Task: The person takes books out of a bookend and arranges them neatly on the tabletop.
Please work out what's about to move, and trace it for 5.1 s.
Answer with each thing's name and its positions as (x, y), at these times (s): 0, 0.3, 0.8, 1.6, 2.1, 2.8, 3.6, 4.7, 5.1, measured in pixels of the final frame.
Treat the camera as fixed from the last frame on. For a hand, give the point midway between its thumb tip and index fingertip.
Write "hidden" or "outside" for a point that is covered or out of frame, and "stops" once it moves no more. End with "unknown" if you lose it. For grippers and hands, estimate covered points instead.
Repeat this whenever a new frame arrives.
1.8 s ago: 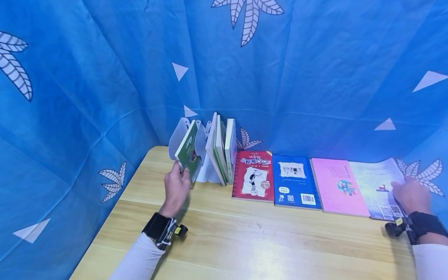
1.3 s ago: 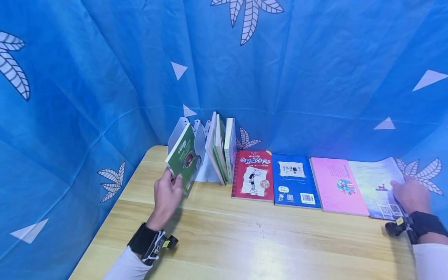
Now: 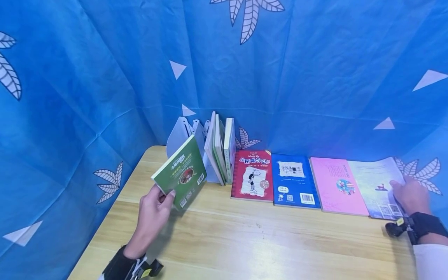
dark green book: (181, 173) (181, 176) (183, 180) (188, 184) (190, 186) (189, 188) (192, 189) (203, 193) (211, 195)
left hand: (167, 187) (168, 189) (168, 194) (173, 199) (174, 199) (174, 201) (175, 201) (186, 204) (193, 205)
right hand: (398, 179) (399, 178) (398, 179) (394, 184) (393, 185) (391, 190) (382, 180) (320, 178) (299, 183)

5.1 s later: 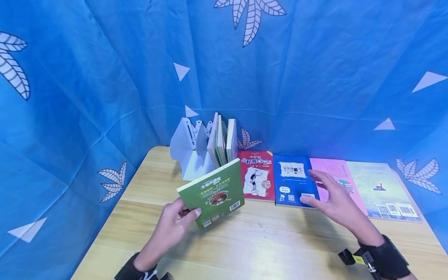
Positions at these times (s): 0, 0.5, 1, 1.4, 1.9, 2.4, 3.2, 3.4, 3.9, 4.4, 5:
dark green book: (214, 194) (218, 197) (229, 203) (239, 210) (250, 218) (254, 222) (267, 220) (274, 218) (295, 219) (316, 222) (329, 234)
left hand: (196, 204) (199, 205) (209, 209) (217, 216) (227, 222) (230, 226) (232, 214) (228, 206) (213, 184) (204, 168) (206, 156)
right hand: (300, 183) (280, 194) (271, 199) (266, 207) (264, 219) (266, 222) (280, 217) (287, 216) (310, 217) (331, 220) (343, 228)

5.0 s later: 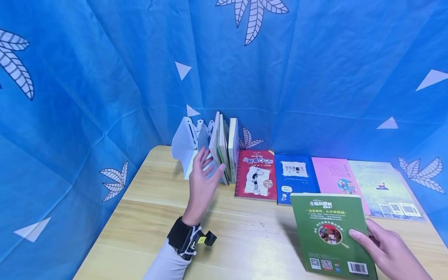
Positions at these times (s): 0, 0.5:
dark green book: (332, 234) (343, 241)
right hand: (345, 227) (355, 231)

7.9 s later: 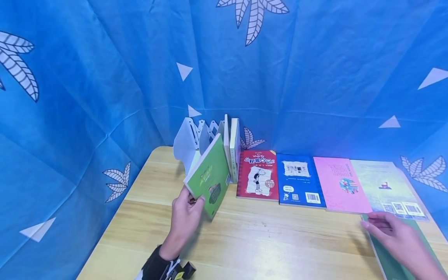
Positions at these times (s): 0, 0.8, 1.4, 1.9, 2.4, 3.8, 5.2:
light green book: (209, 176) (219, 191) (240, 200) (255, 208) (264, 218) (280, 227) (289, 229)
left hand: (197, 189) (202, 201) (220, 207) (231, 215) (239, 221) (252, 226) (219, 177)
right hand: (362, 218) (334, 214) (312, 212) (298, 214) (292, 216) (290, 225) (302, 225)

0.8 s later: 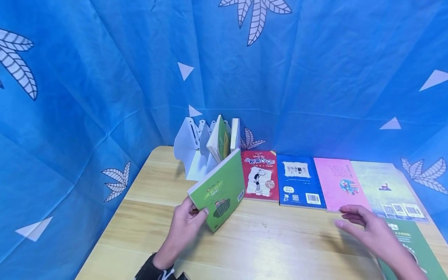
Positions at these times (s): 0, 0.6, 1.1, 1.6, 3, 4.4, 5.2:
light green book: (219, 191) (241, 200) (255, 209) (264, 219) (281, 228) (290, 230) (297, 238)
left hand: (203, 201) (221, 208) (232, 215) (239, 222) (253, 227) (220, 178) (207, 162)
right hand: (334, 215) (312, 213) (299, 215) (292, 217) (291, 226) (303, 226) (308, 234)

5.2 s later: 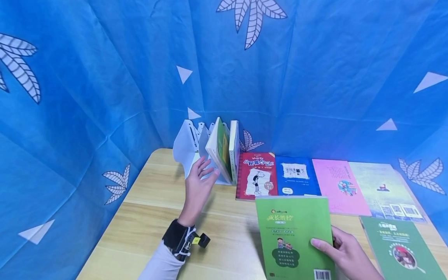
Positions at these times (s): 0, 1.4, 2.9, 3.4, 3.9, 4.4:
light green book: (295, 239) (322, 248) hidden hidden (345, 251) (342, 251)
left hand: (206, 163) (215, 156) (216, 158) stops
right hand: (307, 234) (336, 249) unknown

